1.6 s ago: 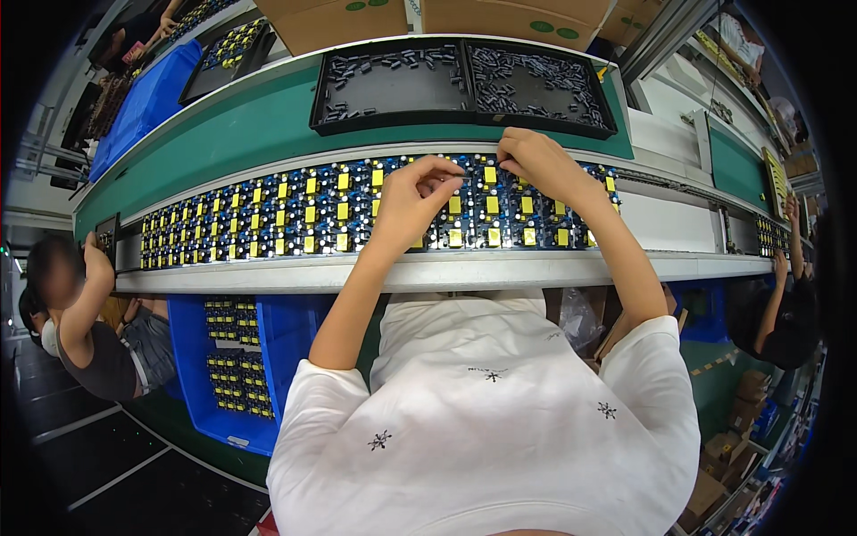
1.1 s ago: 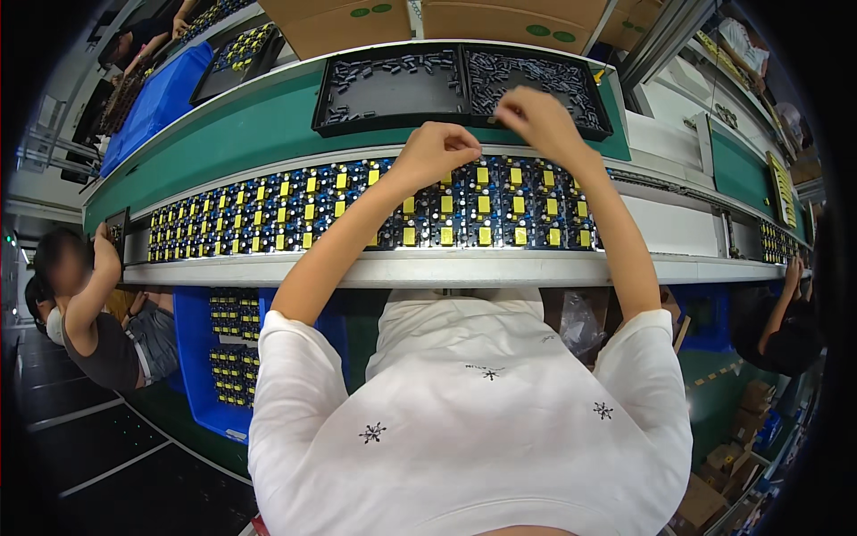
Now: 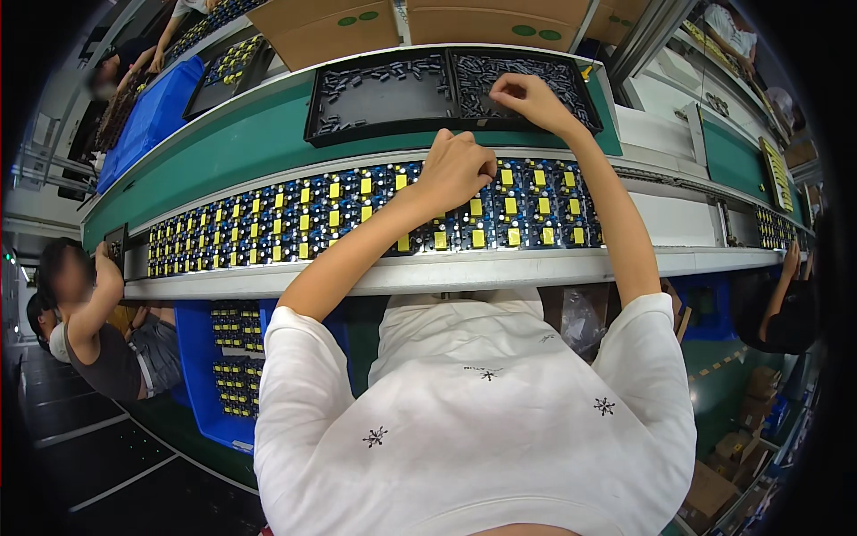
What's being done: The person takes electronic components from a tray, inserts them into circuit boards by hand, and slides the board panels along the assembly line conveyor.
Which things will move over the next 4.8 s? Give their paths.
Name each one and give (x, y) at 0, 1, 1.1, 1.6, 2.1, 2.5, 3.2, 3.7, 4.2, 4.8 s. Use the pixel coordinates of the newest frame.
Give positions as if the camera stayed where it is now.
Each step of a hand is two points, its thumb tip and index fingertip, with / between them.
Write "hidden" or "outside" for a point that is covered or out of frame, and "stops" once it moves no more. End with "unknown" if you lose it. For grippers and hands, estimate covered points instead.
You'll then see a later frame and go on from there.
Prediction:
small dark capacitor: hidden hidden hidden hidden (457, 165) (462, 169) (472, 177) hidden hidden hidden
left hand: (487, 179)/(487, 176) (441, 92)/(443, 82) (444, 95)/(447, 84) (432, 142)/(437, 132) (451, 172)/(455, 159) (462, 176)/(463, 166) (467, 184)/(471, 174) (484, 205)/(482, 197) (488, 208)/(483, 201) (441, 81)/(439, 75)
right hand: (493, 99)/(495, 100) (500, 187)/(500, 183) (499, 189)/(499, 184) (487, 198)/(487, 191) (487, 200)/(496, 192) (489, 197)/(488, 185) (487, 108)/(484, 106) (488, 101)/(486, 99) (499, 89)/(498, 91) (509, 94)/(507, 87)

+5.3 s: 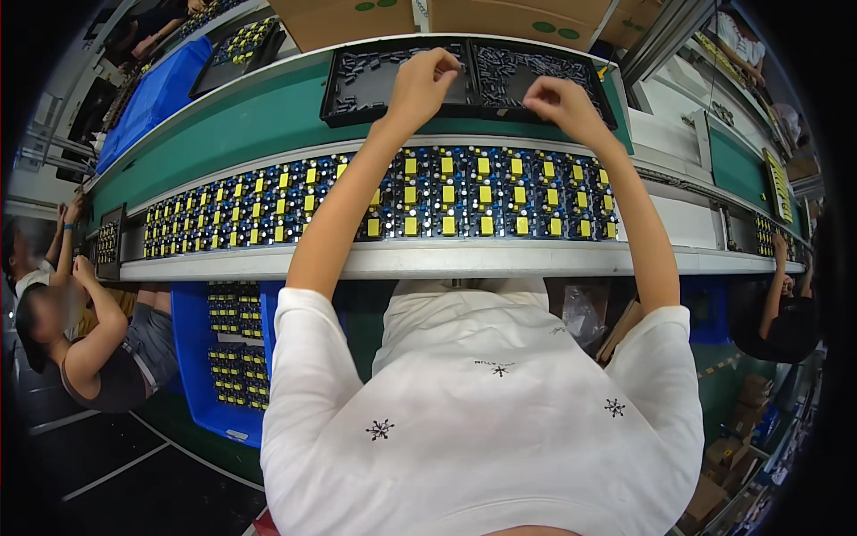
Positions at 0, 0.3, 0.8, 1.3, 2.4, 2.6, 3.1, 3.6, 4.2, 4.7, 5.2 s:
small dark capacitor: (524, 103) (518, 194) (509, 208) (500, 208) (495, 214) hidden hidden hidden hidden hidden hidden
small dark capacitor: (461, 71) (471, 156) (464, 188) (467, 202) (469, 202) (472, 199) hidden hidden hidden hidden hidden
left hand: (451, 77)/(450, 72) (462, 160)/(465, 151) (457, 194)/(457, 188) (461, 210)/(463, 200) (463, 210)/(464, 199) (466, 208)/(467, 199) (495, 224)/(498, 219) (490, 219)/(491, 217) (498, 228)/(498, 225) (423, 142)/(419, 140) (326, 106)/(317, 102)
right hand: (528, 108)/(534, 106) (522, 196)/(522, 193) (517, 215)/(512, 203) (510, 215)/(504, 202) (507, 218)/(500, 207) (506, 219)/(501, 206) (549, 203)/(549, 188) (565, 210)/(567, 198) (561, 204)/(560, 196) (481, 98)/(482, 90) (454, 118)/(453, 111)

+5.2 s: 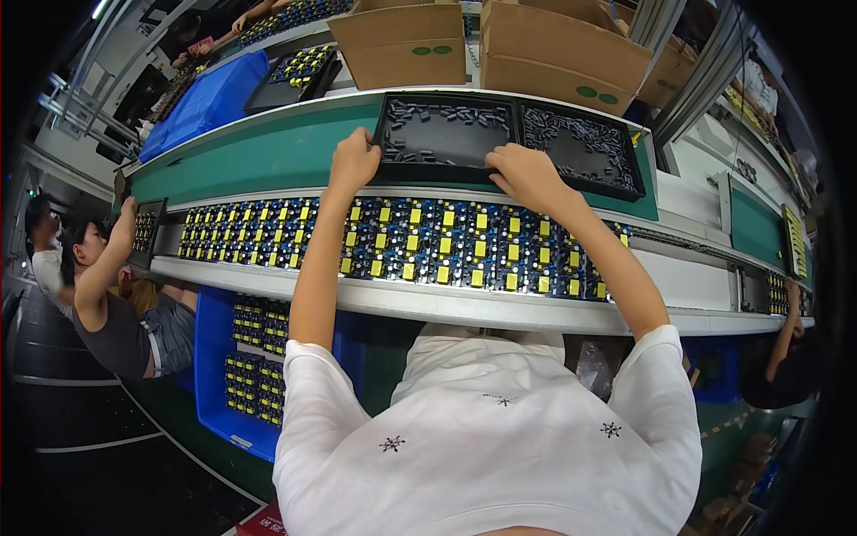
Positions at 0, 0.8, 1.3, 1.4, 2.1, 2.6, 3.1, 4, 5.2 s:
black plastic component tray: (446, 135) (425, 107) (446, 109) (451, 108) (435, 117) (441, 131) (455, 123) (461, 115) (461, 115)
left hand: (375, 146)/(367, 141) (361, 67)/(360, 61) (389, 58)/(386, 46) (386, 60)/(383, 49) (389, 110)/(384, 90) (393, 119)/(398, 99) (409, 108)/(405, 92) (439, 125)/(436, 98) (438, 137)/(445, 129)
right hand: (493, 176)/(493, 168) (500, 125)/(504, 114) (508, 140)/(520, 139) (510, 138)/(522, 138) (492, 155)/(505, 159) (492, 177)/(507, 181) (504, 161)/(515, 166) (486, 132)/(487, 108) (474, 119)/(472, 113)

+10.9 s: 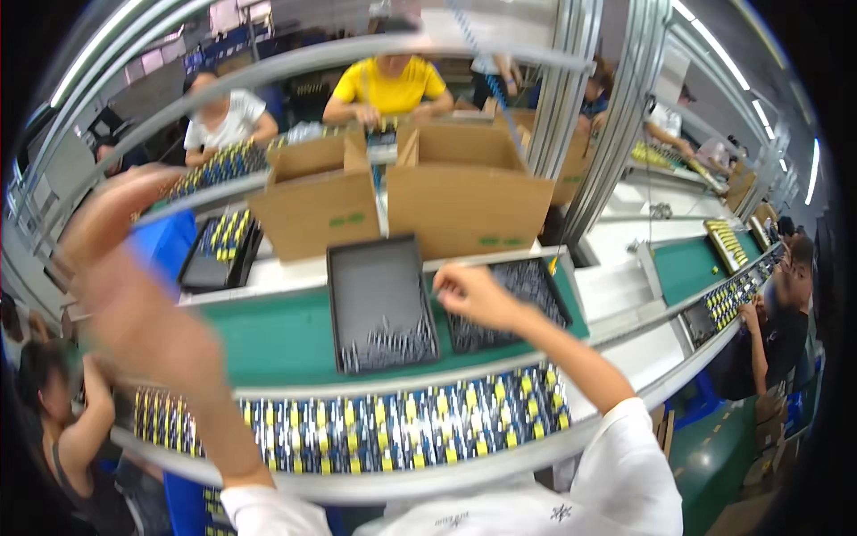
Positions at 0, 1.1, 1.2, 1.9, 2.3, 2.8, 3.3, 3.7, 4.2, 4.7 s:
small dark capacitor: hidden hidden hidden (438, 399) (455, 398) (471, 382) hidden hidden hidden hidden
left hand: (136, 245)/(146, 174) (373, 319)/(376, 309) (375, 330)/(379, 319) (436, 407)/(438, 396) (450, 404)/(450, 395) (467, 387)/(467, 383) (469, 386)/(472, 382) (470, 384)/(473, 379) (479, 387)/(478, 384) (392, 324)/(391, 317)
right hand: (441, 297)/(441, 288) (519, 376)/(517, 371) (520, 377)/(517, 371) (511, 377)/(512, 370) (508, 379)/(511, 374) (489, 358)/(492, 353) (389, 328)/(385, 320) (393, 327)/(389, 320) (399, 316)/(395, 309) (520, 372)/(516, 367)

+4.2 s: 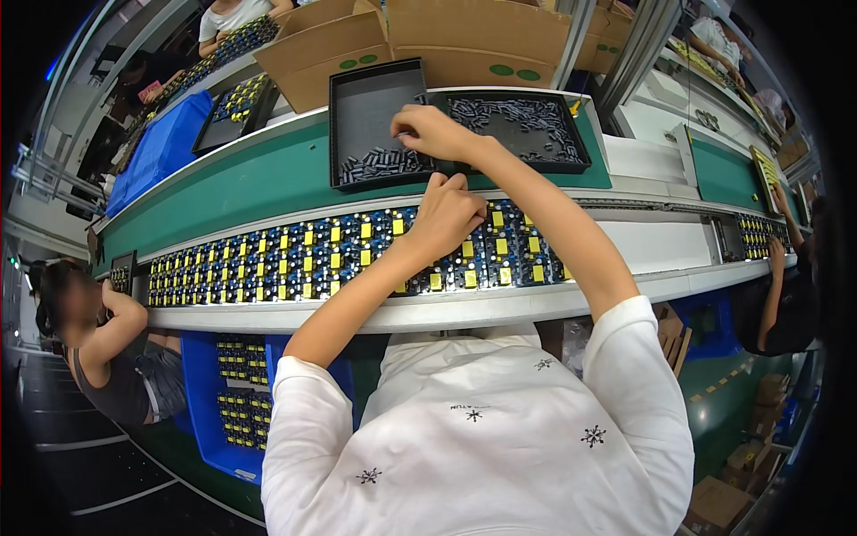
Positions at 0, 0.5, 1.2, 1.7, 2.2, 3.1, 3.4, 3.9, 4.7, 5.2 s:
small dark capacitor: hidden (523, 207) (517, 240) (512, 246) hidden hidden hidden hidden hidden hidden
small dark capacitor: hidden hidden hidden hidden hidden hidden hidden (395, 158) (525, 222) (525, 262)
left hand: (480, 220)/(480, 217) (394, 150)/(393, 143) (458, 221)/(455, 213) (461, 236)/(461, 229) (475, 246)/(477, 244) (475, 246)/(473, 242) (477, 246)/(478, 243) (476, 246)/(479, 237) (471, 224)/(472, 219) (404, 156)/(404, 147)
right hand: (399, 139)/(396, 133) (526, 209)/(522, 203) (522, 244)/(522, 237) (520, 250)/(522, 241) (412, 158)/(410, 153) (398, 163)/(395, 154) (397, 159)/(397, 152) (398, 158)/(398, 152) (528, 227)/(526, 220) (533, 268)/(529, 256)

